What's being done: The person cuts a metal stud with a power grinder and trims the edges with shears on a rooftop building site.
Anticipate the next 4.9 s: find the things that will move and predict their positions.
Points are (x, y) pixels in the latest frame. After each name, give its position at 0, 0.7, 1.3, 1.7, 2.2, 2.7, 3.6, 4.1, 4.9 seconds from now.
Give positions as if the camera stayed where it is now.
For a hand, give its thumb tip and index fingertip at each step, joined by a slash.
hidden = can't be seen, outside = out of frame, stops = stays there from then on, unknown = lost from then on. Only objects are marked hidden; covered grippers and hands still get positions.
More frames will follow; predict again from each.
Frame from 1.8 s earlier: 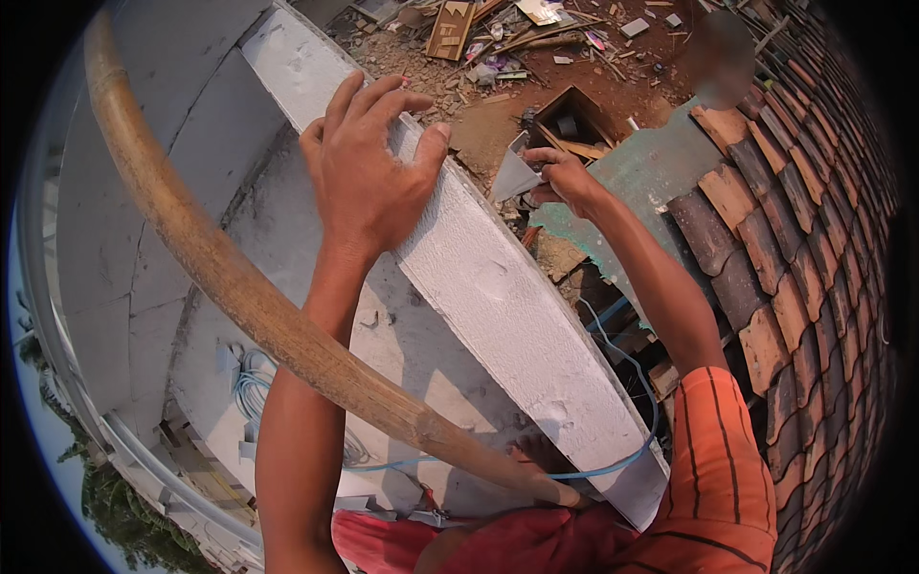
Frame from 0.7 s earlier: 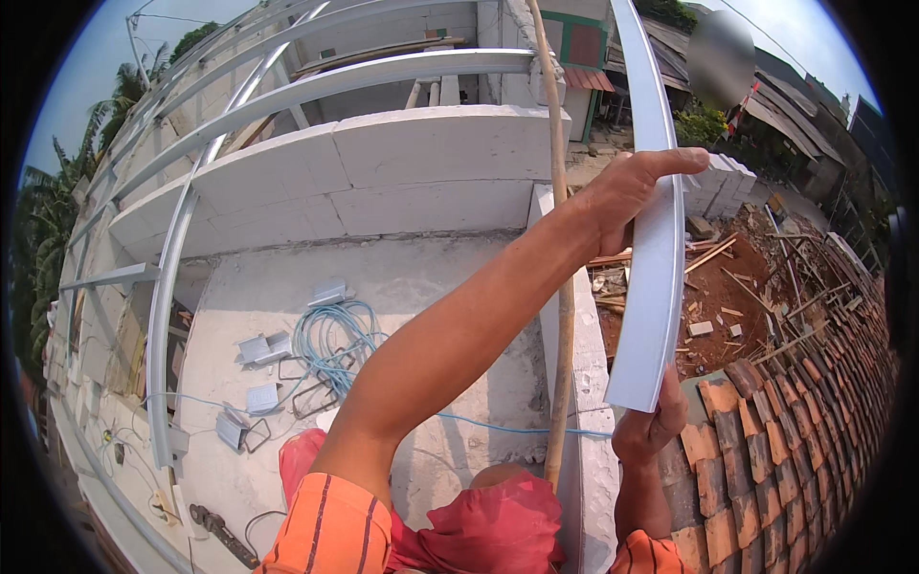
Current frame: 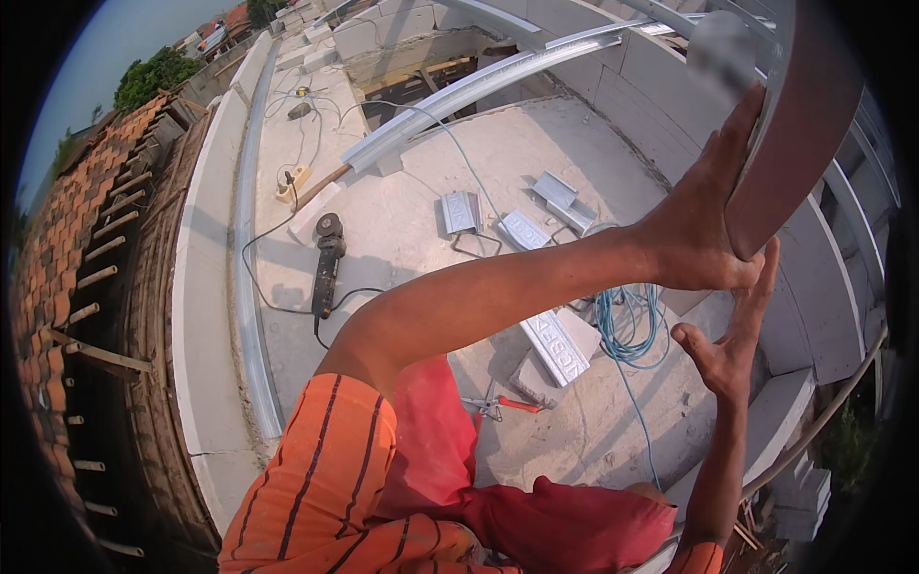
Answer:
long silver metal stud: (801, 115) (240, 239) (241, 243) (248, 254) (300, 275) (328, 293) (341, 285) stops
dark corded angle grinder: (327, 265) (327, 265) (345, 281) (406, 286) (480, 373) (469, 369) (469, 336) (444, 342) (452, 339)
left hand: (748, 259)/(758, 102) (238, 228)/(241, 202) (197, 253)/(195, 241) (202, 260)/(202, 257) (308, 257)/(300, 257) (334, 289)/(337, 286) (423, 342)/(433, 319) (413, 351)/(417, 350) (440, 411)/(451, 411)
right hand: (671, 331)/(767, 242) (431, 269)/(416, 214) (323, 296)/(359, 272) (402, 308)/(408, 307) (489, 422)/(488, 389) (470, 413)/(472, 375) (447, 369)/(460, 343) (426, 377)/(436, 345) (428, 352)/(446, 335)

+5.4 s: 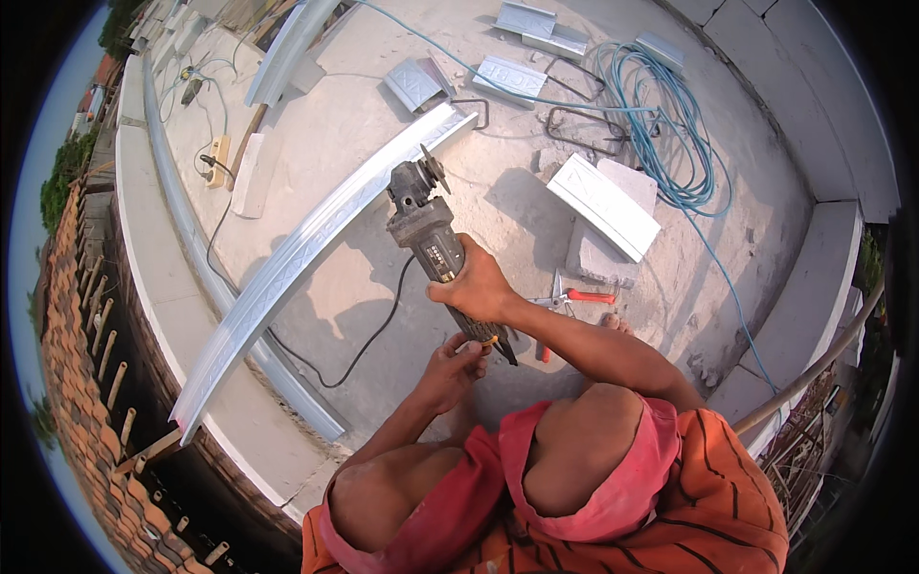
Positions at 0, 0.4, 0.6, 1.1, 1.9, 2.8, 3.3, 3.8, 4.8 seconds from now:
long silver metal stud: (307, 241) (307, 236) (309, 231) (329, 253) (332, 255) (334, 252) hidden hidden (330, 243)
dark corded angle grinder: (441, 255) (421, 249) (418, 246) (427, 245) (431, 253) (434, 251) (435, 251) (435, 250) (431, 243)
left hand: (478, 348)/(478, 337) (339, 266)/(306, 216) (320, 257)/(302, 211) (323, 282)/(317, 235) stops
right hand: (434, 289)/(449, 250) (417, 285)/(434, 247) (416, 283)/(431, 247) (428, 278)/(438, 247) (436, 284)/(443, 252) (436, 281)/(444, 264) (437, 284)/(444, 267) (435, 282)/(441, 267) (433, 276)/(442, 263)

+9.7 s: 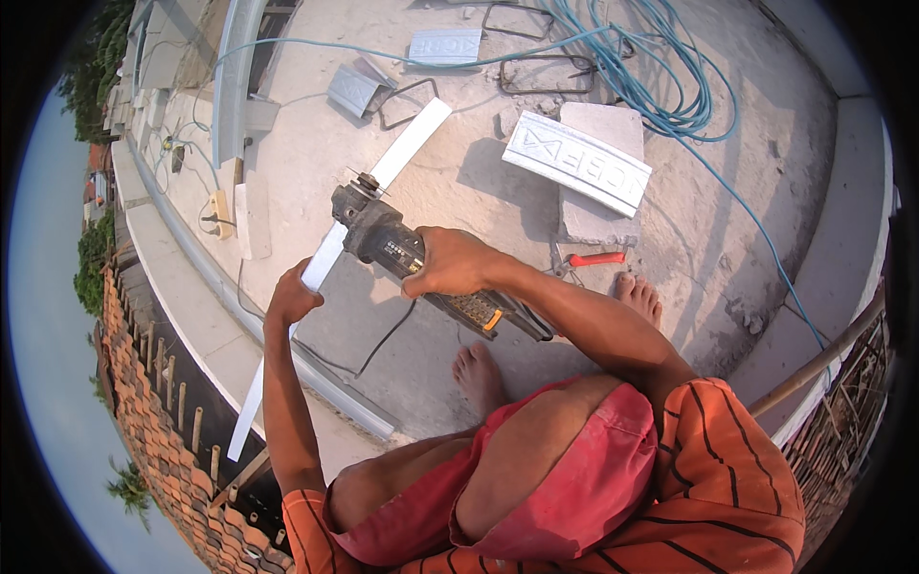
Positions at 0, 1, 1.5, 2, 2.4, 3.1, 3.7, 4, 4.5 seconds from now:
long silver metal stud: (324, 257) (334, 276) (119, 332) hidden (164, 228) (378, 173) (400, 168) (400, 148) (434, 124)
dark corded angle grinder: (406, 255) (425, 260) (432, 234) (437, 240) (473, 197) (499, 200) (419, 235) (368, 285) (368, 314)
left hand: (317, 300)/(314, 260) (324, 283)/(317, 293) (119, 383)/(111, 379) unknown
right hand: (414, 291)/(421, 263) (425, 301)/(430, 261) (430, 283)/(430, 241) (428, 283)/(431, 245) (454, 254)/(456, 209) (492, 265)/(490, 224) (429, 301)/(429, 245) (366, 325)/(382, 285) (363, 346)/(381, 299)

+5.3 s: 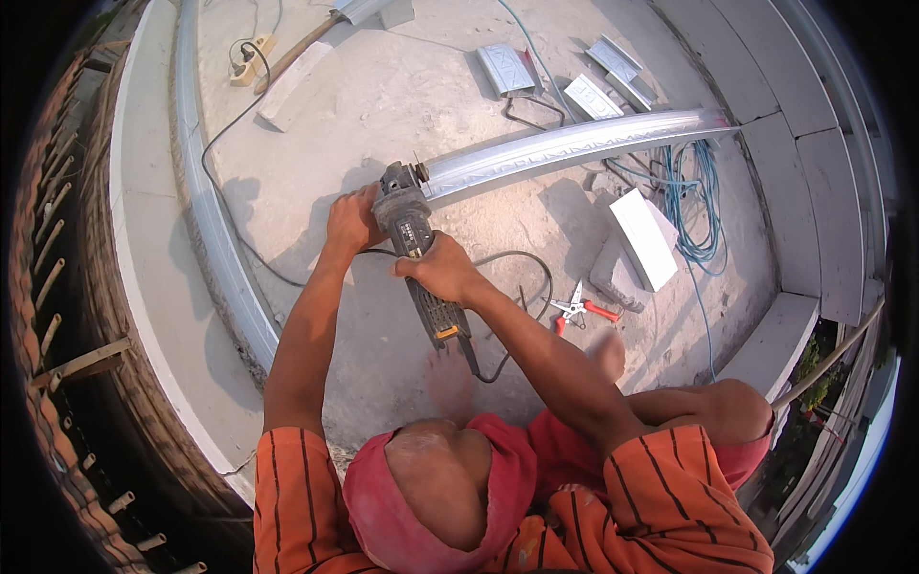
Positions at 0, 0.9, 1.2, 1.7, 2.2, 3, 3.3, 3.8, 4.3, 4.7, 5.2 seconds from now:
long silver metal stud: (567, 145) (571, 144) (569, 144) (567, 145) (568, 146) (569, 141) (569, 137) (558, 135) stops
left hand: (386, 225)/(375, 187) (387, 221)/(378, 186) (388, 223)/(378, 184) (390, 226)/(379, 183) (390, 225)/(379, 184) (386, 220)/(380, 193) (379, 218)/(379, 193) (377, 209)/(381, 190) stops
right hand: (400, 269)/(417, 263) (394, 264)/(411, 267) (395, 266)/(413, 270) (392, 261)/(410, 270) (393, 257)/(410, 267) (397, 260)/(413, 267) (396, 261)/(412, 260) (392, 252)/(411, 247) stops

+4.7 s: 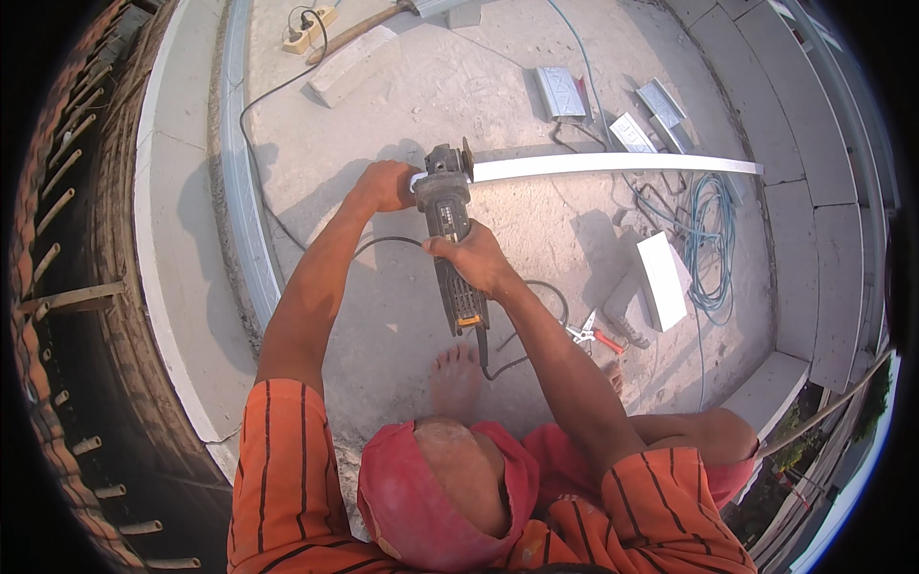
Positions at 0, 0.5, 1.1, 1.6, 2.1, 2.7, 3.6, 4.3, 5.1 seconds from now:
long silver metal stud: (599, 164) (597, 161) (598, 161) (600, 166) (586, 188) stops
dark corded angle grinder: (451, 231) (450, 233) (452, 233) (451, 229) (454, 226) (472, 216) (420, 251) (337, 227) (304, 215)
left hand: (414, 200)/(418, 181) (411, 201)/(417, 177) (414, 200)/(416, 177) (414, 210)/(414, 172) (428, 271)/(422, 238) (449, 316)/(463, 305) (408, 300)/(413, 267) (349, 234)/(345, 231) (304, 220)/(300, 216)
right hand: (430, 247)/(444, 253) (430, 248)/(444, 252) (432, 250)/(447, 249) (428, 249)/(449, 232) (430, 248)/(452, 230) (446, 237)/(483, 212) (402, 282)/(429, 243) (486, 274)/(463, 238) (571, 369)/(593, 323)

